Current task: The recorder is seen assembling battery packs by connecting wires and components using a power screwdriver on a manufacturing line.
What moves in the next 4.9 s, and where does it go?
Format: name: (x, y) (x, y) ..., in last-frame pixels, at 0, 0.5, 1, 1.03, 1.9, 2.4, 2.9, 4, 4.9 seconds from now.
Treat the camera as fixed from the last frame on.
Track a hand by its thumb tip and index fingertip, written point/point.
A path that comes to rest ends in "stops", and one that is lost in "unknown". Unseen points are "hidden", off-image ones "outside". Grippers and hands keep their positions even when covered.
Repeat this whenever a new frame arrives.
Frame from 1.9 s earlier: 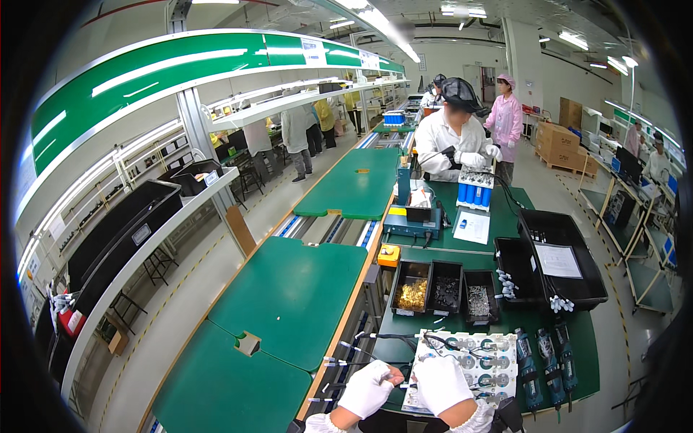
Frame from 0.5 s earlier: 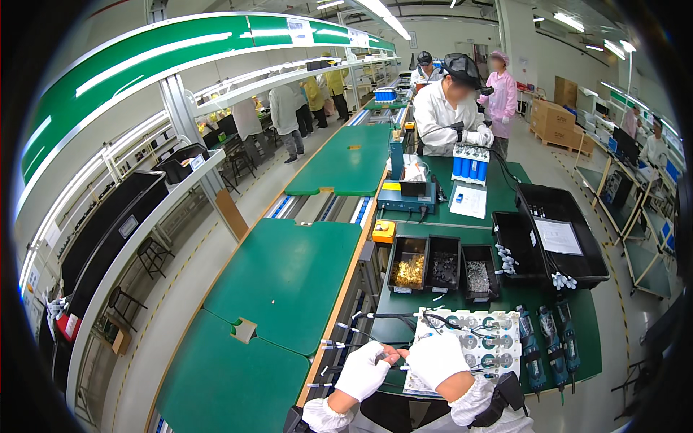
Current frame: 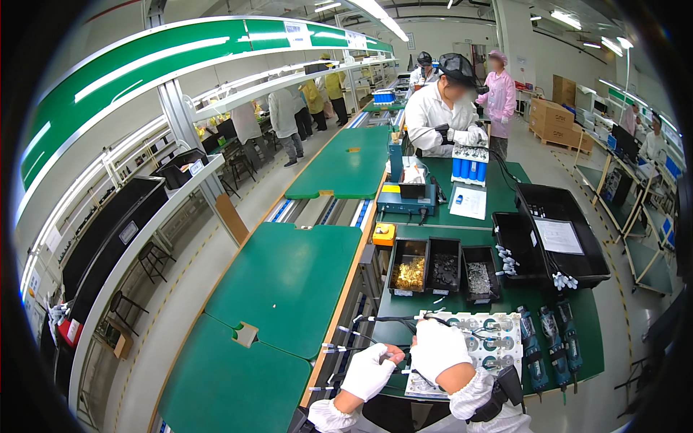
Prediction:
black wire with white connector: (392, 319) (392, 319) (392, 319) (392, 319) (393, 319) (428, 320) (422, 320) (420, 326) (410, 322)
left hand: (401, 355)/(399, 354) (407, 342)/(406, 342) (409, 333)/(408, 334) (408, 333)/(408, 334) (408, 333)/(411, 337) (416, 336)/(429, 322) (401, 330)/(410, 320) (426, 333)/(424, 330) (415, 326)/(414, 318)
right hand: (415, 336)/(422, 338) (415, 336)/(421, 336) (420, 343)/(421, 340) (421, 344)/(420, 339) (420, 344)/(418, 334) (449, 341)/(451, 337) (447, 343)/(448, 338) (435, 328)/(435, 320) (424, 324)/(421, 317)

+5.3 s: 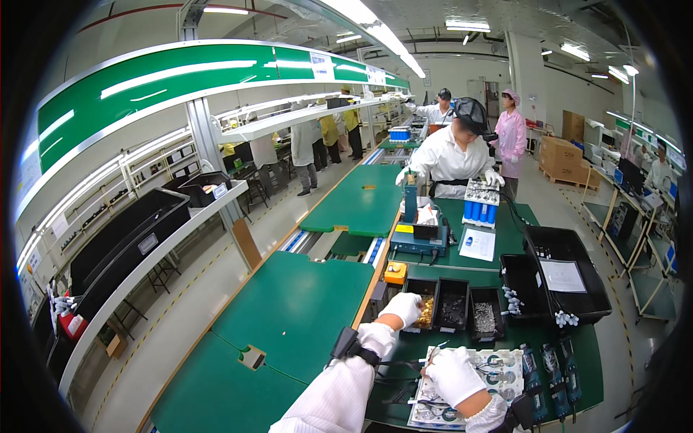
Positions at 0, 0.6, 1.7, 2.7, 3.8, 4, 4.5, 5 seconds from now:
black wire with white connector: (403, 364) (408, 360) (411, 359) (410, 360) (407, 363) (361, 361) stops
left hand: (419, 309)/(421, 306) (421, 313)/(421, 313) (423, 313)/(416, 309) (418, 318)/(420, 315) (415, 328)/(409, 328) (414, 344)/(409, 345) (415, 342)/(415, 342) (415, 337)/(418, 343)
right hand: (430, 376)/(428, 375) (425, 376)/(425, 374) (418, 359)/(430, 357) (431, 352)/(434, 345) (420, 357)/(429, 354) (421, 355)/(429, 352) (425, 342)/(425, 338) (425, 341)/(426, 337)

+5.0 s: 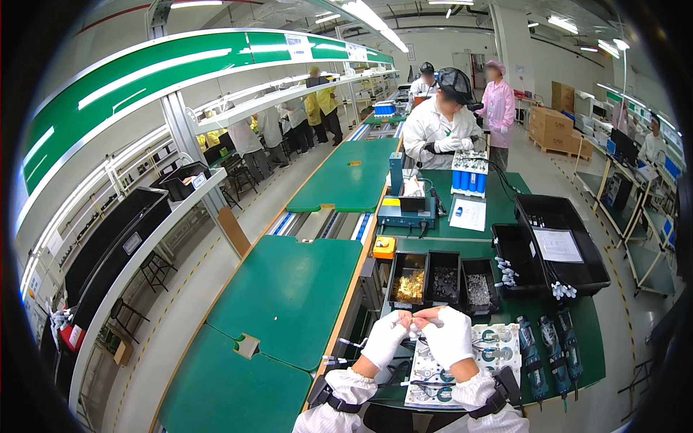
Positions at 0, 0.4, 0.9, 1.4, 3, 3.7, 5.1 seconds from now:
left hand: (408, 317)/(413, 323) (413, 317)/(418, 324) (419, 326)/(418, 321) (416, 326)/(417, 326) (415, 346)/(413, 339) stops
right hand: (418, 321)/(419, 317) (421, 324)/(423, 324) (425, 321)/(428, 319) (423, 323)/(424, 320) (422, 345)/(424, 341) (418, 338)/(420, 332) (417, 338)/(423, 333)

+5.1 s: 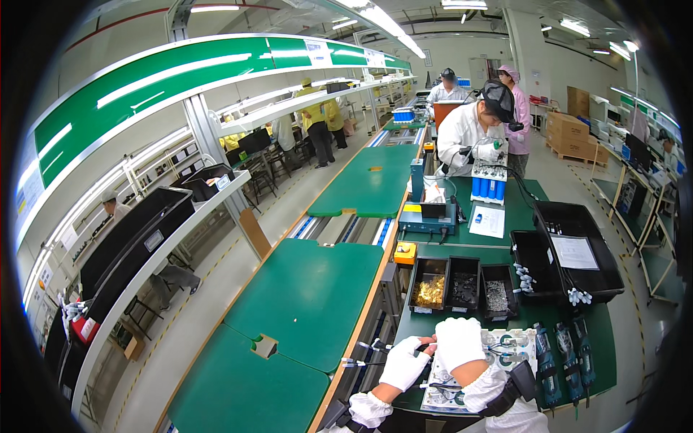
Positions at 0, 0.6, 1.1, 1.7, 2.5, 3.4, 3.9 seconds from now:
teal and black power screwdriver: (584, 351) (584, 351) (584, 351) (588, 341) (656, 334) (459, 266) (433, 264)
black wire with white connector: (379, 349) (382, 348) (396, 344) stops
left hand: (435, 347)/(430, 340) (435, 348)/(429, 340) (449, 359)/(447, 344) (453, 365)/(448, 344) (446, 364)/(443, 345) (452, 366)/(446, 346) (454, 365)/(447, 343)
right hand: (436, 342)/(442, 337) (437, 344)/(441, 336) (567, 350)/(572, 352) (581, 367)/(593, 357) unknown

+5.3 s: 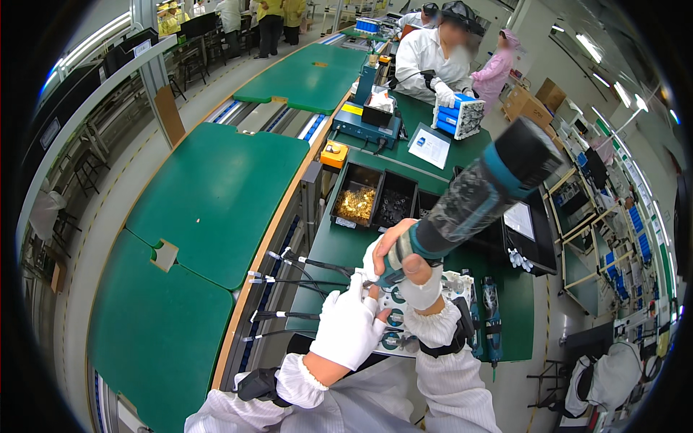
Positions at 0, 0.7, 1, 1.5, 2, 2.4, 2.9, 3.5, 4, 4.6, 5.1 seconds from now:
teal and black power screwdriver: (471, 204) (487, 246) (484, 264) (458, 254) (487, 252) (489, 308) (572, 317) (514, 331) (524, 334) stops
left hand: (386, 313)/(374, 293) (365, 341)/(368, 322) (367, 341)/(368, 318) (365, 350)/(365, 324) (368, 366)/(367, 331) (368, 365)/(367, 337) (368, 363)/(366, 338) (390, 213)/(389, 206) (380, 218)/(379, 218) (403, 215)/(396, 218) (356, 290)/(352, 296)
right hand: (401, 263)/(382, 248) (404, 319)/(382, 286) (396, 324)/(380, 304) (401, 317)/(373, 289) (427, 325)/(378, 294) (430, 368)/(376, 328) (496, 364)/(463, 301) (507, 349)/(517, 348) (451, 244)/(450, 242) (417, 250)/(421, 245) (420, 252)/(420, 247)

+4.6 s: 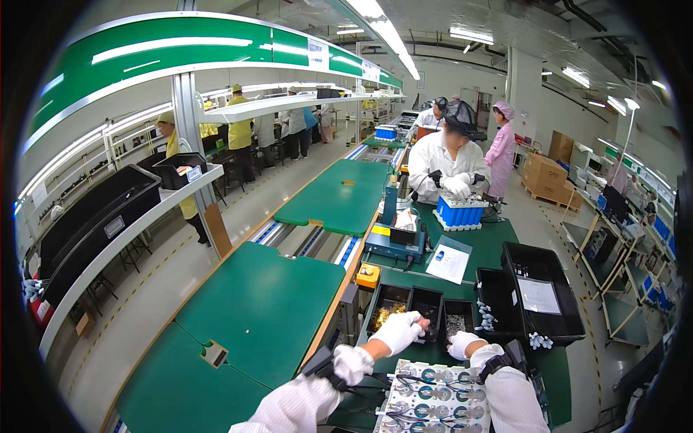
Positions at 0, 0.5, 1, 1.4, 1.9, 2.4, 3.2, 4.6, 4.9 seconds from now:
left hand: (427, 324)/(422, 327) (386, 390)/(383, 395) (384, 404)/(385, 403) (393, 410)/(393, 410) (394, 413)/(392, 410) (398, 411)/(396, 413) (392, 397)/(394, 391) (405, 407)/(411, 389) (415, 409)/(420, 396)
right hand: (447, 349)/(451, 344) (451, 350)/(451, 346) (445, 346)/(447, 341) (441, 351)/(444, 344) (446, 346)/(447, 340) (445, 341)/(448, 337) (453, 328)/(453, 325) (426, 398)/(422, 397) (435, 400)/(432, 395)

